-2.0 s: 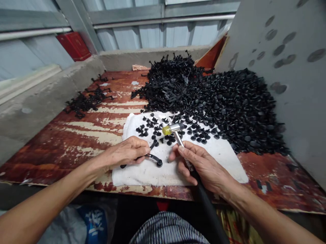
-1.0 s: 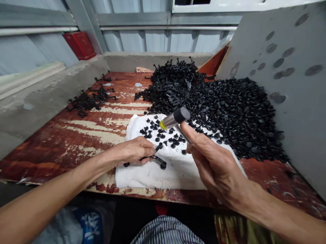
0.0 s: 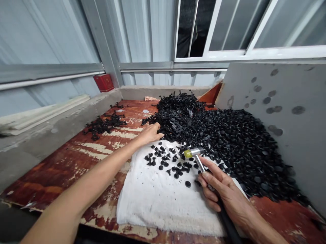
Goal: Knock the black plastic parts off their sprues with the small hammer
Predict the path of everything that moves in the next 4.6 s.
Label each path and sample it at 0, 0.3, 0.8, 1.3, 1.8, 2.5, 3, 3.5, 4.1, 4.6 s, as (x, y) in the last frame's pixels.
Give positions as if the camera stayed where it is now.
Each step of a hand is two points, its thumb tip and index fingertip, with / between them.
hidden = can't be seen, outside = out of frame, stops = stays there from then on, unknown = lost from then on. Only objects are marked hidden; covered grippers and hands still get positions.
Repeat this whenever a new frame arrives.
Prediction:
small hammer with yellow tip: (210, 186) (211, 185) (226, 192) (227, 200) (225, 204) (225, 207) (231, 206) (231, 205) (230, 204) (229, 207)
black branched plastic piece: hidden hidden (187, 149) (189, 178) (184, 185) (185, 188) (178, 183) stops
left hand: (162, 133)/(160, 130) (164, 125)/(162, 123) (186, 154)/(180, 152) (189, 184)/(181, 184) (200, 187)/(184, 181) (195, 188)/(182, 181) (180, 180)/(177, 182) (181, 180)/(180, 181) stops
right hand: (201, 170)/(196, 158) (203, 170)/(196, 159) (217, 165)/(212, 167) (210, 181)/(206, 174) (206, 185)/(203, 179) (204, 185)/(202, 183) (209, 181)/(210, 180) (210, 180)/(211, 179) (209, 180)/(212, 180) (211, 180)/(210, 182)

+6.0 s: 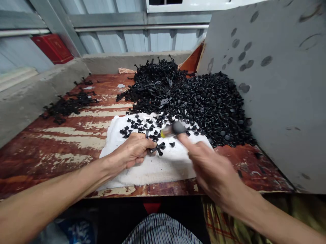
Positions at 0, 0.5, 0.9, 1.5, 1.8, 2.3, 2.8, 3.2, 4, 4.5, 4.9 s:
small hammer with yellow tip: (191, 148) (184, 152) (184, 151) (182, 156) (182, 156) (171, 138) (171, 146) (173, 149) (175, 157) (184, 157) (184, 157)
black branched plastic piece: (152, 147) (141, 153) (145, 160) (145, 159) (145, 158) (144, 158) (143, 157) (142, 165) (140, 148) (142, 145) (142, 145)
left hand: (155, 145)/(152, 147) (145, 143)/(138, 148) (156, 148)/(144, 158) (155, 147)/(144, 159) (155, 146)/(142, 159) (153, 148)/(140, 160) (154, 148)/(141, 159) (157, 154)/(141, 166) (144, 143)/(141, 151) (145, 141)/(142, 149) (147, 141)/(142, 150)
right hand: (195, 160)/(179, 132) (190, 155)/(173, 138) (187, 153)/(172, 138) (187, 158)/(170, 145) (187, 157)/(170, 143) (179, 147)/(159, 126) (180, 152)/(159, 132) (156, 143)/(158, 147) (160, 143)/(164, 149) (171, 141)/(176, 149) (172, 141)/(176, 150)

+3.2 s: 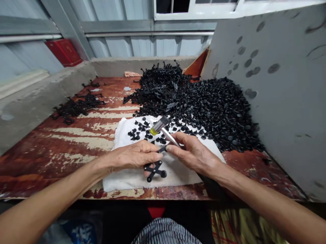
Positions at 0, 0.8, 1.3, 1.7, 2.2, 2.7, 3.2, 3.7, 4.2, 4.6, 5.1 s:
small hammer with yellow tip: (184, 152) (187, 160) (195, 160) (196, 161) (195, 161) (185, 142) (177, 141) (176, 141) (189, 143) (194, 156) (198, 169)
black branched plastic piece: (154, 167) (150, 150) (151, 148) (152, 147) (152, 147) (151, 147) (151, 148) (152, 149) (146, 149) (147, 162) (137, 160)
left hand: (169, 156)/(153, 168) (154, 145)/(151, 153) (154, 144)/(151, 151) (156, 144)/(151, 152) (153, 143)/(151, 150) (154, 143)/(150, 150) (156, 145)/(150, 151) (155, 144)/(150, 151) (154, 144)/(145, 152) (158, 159)/(144, 166) (151, 153)/(140, 157)
right hand: (167, 146)/(169, 150) (171, 145)/(175, 152) (182, 144)/(187, 152) (183, 144)/(187, 153) (184, 145)/(187, 153) (184, 141)/(172, 127) (181, 144)/(164, 131) (182, 143)/(165, 126) (188, 143)/(176, 128) (193, 158)/(178, 138) (194, 162)/(185, 148)

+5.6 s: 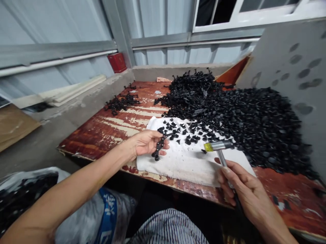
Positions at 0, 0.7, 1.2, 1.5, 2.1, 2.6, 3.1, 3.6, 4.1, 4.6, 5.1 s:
small hammer with yellow tip: (229, 180) (217, 166) (205, 169) (197, 158) (200, 159) (205, 162) (196, 155) (203, 163) (205, 163) stops
black branched plastic piece: (159, 144) (176, 134) (179, 165) (177, 157) (161, 146) (163, 144) (168, 155) (166, 144) (168, 145) (167, 150) (171, 145)
left hand: (163, 137)/(165, 136) (176, 129)/(173, 126) (176, 160)/(173, 159) (183, 160)/(180, 167) (170, 137)/(164, 143) (172, 136)/(165, 142) (179, 147)/(169, 137) (173, 136)/(168, 134) (175, 137)/(168, 133) (176, 139)/(166, 138) (178, 137)/(169, 134)
right hand: (221, 166)/(215, 165) (199, 154)/(201, 159) (188, 161)/(194, 164) (182, 144)/(186, 153) (186, 140)/(185, 145) (195, 147)/(191, 151) (184, 143)/(181, 144) (191, 146)/(191, 151) (194, 147)/(192, 152) stops

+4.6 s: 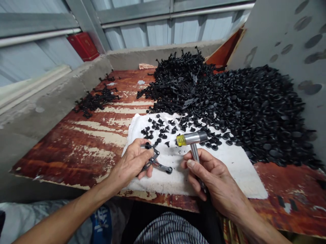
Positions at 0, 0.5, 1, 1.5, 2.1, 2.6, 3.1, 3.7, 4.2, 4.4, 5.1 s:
small hammer with yellow tip: (201, 178) (202, 178) (202, 177) (202, 176) (202, 177) (186, 143) (177, 144) (176, 146) (177, 147) (199, 140) (211, 141)
black branched plastic piece: (153, 160) (157, 153) (156, 153) (155, 153) (154, 152) (152, 151) (151, 153) (151, 153) (152, 153) (133, 133) hidden
left hand: (161, 146)/(152, 142) (165, 143)/(154, 138) (164, 142)/(153, 139) (163, 141)/(153, 138) (162, 141)/(153, 137) (155, 141)/(153, 138) (155, 139)/(152, 136) (153, 142)/(148, 141) (155, 143)/(151, 145) (132, 121)/(130, 124) (156, 84)/(156, 84)
right hand: (185, 158)/(183, 159) (188, 157)/(185, 159) (187, 158)/(185, 160) (188, 159)/(186, 160) (189, 159)/(184, 160) (190, 150)/(172, 127) (186, 150)/(166, 131) (186, 145)/(165, 128) (188, 149)/(167, 134) (192, 139)/(182, 129) unknown

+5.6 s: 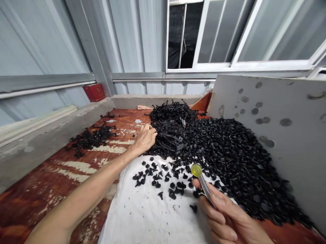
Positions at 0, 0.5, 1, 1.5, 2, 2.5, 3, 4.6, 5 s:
small hammer with yellow tip: (211, 202) (230, 229) (230, 236) (230, 242) outside outside outside outside outside
black branched plastic piece: hidden (194, 196) (188, 215) (164, 215) (187, 228) (189, 228) (189, 228) (189, 230) (177, 226)
left hand: (156, 134)/(156, 137) (204, 204)/(193, 206) (206, 211)/(194, 212) (177, 211)/(167, 199) (196, 223)/(188, 217) (193, 220)/(191, 222) (192, 220)/(193, 225) (191, 220)/(193, 227) (184, 216)/(184, 216)
right hand: (211, 193)/(197, 184) (213, 193)/(206, 183) (204, 200)/(198, 189) (203, 207)/(201, 199) (225, 226)/(221, 218) (230, 229)/(227, 220) (231, 229)/(228, 219) outside/(235, 237) outside

